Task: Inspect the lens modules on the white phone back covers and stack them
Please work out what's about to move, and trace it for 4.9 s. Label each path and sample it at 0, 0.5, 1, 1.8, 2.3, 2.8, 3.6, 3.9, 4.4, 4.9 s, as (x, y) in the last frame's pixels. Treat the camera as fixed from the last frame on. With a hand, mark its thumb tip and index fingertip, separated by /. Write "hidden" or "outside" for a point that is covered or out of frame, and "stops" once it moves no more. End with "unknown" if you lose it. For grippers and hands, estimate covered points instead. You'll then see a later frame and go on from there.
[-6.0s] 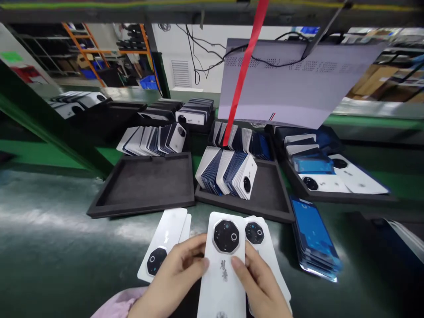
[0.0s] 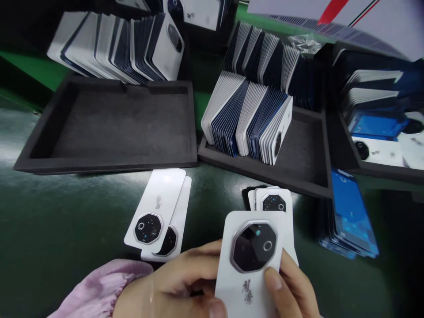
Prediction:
white phone back cover: (248, 283) (233, 255) (240, 265) (246, 271) (244, 269) (243, 267) (270, 242) (277, 253) (273, 258) hidden
stack of white phone back covers: (280, 216) (280, 216) (280, 216) (280, 216) (280, 216) (280, 216) (287, 256) (301, 276) (298, 287) hidden
clear protective film: (162, 296) (236, 277) (280, 265) (257, 239) (257, 239) (251, 234) hidden hidden hidden hidden
left hand: (237, 309)/(268, 275) (232, 244)/(248, 259) (238, 253)/(258, 260) (242, 263)/(268, 270) (241, 262)/(268, 273) (243, 263)/(268, 267) (264, 278)/(250, 219) (263, 270)/(251, 217) (262, 267)/(240, 207) outside/(321, 286)

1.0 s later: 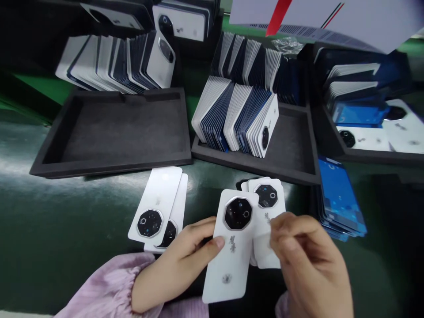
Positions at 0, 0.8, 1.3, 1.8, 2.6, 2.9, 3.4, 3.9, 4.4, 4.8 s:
white phone back cover: (231, 245) (236, 249) (235, 248) (235, 247) (263, 228) (270, 238) (266, 241) hidden hidden hidden
stack of white phone back covers: (268, 216) (268, 216) (268, 216) (268, 216) (263, 228) (271, 238) (268, 242) (269, 304) (302, 188) (287, 142)
clear protective film: (265, 240) (247, 221) (246, 221) (242, 219) hidden hidden hidden hidden hidden hidden
left hand: (229, 235)/(248, 239) (233, 243)/(256, 246) (233, 242)/(256, 249) (234, 242)/(256, 244) (257, 259)/(244, 209) (256, 252)/(245, 207) (254, 248)/(235, 199) (275, 309)/(296, 249) (240, 227)/(244, 197) (262, 179)/(259, 147)
right hand: (272, 230)/(276, 240) (261, 223)/(264, 233) (261, 226)/(265, 238) (257, 214)/(267, 219) (263, 227)/(277, 201) (301, 216)/(286, 197) (263, 230)/(259, 217) unknown

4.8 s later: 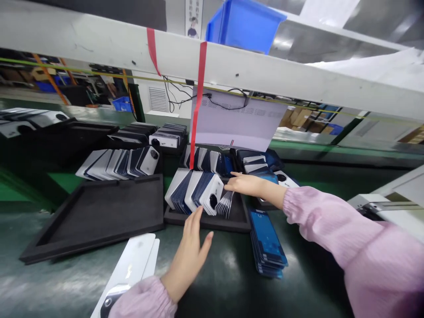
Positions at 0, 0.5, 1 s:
stack of white phone back covers: (224, 202) (216, 197) (214, 196)
left hand: (207, 229)/(203, 208) (217, 219)/(215, 200) (215, 221)/(216, 201)
right hand: (225, 195)/(222, 190) (217, 197)/(216, 183) (213, 191)/(215, 188)

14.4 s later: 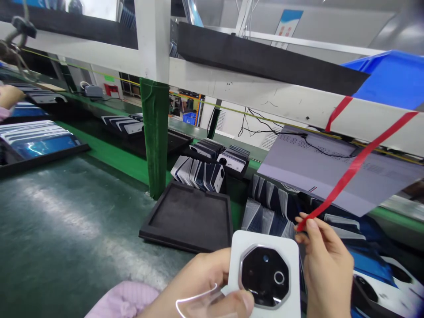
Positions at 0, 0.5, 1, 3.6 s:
white phone back cover: (265, 293) (267, 301) (270, 304) hidden
long red tape strip: (354, 168) (356, 168) hidden (349, 154)
left hand: outside/(279, 304) (269, 303)/(277, 285) outside/(287, 297) unknown

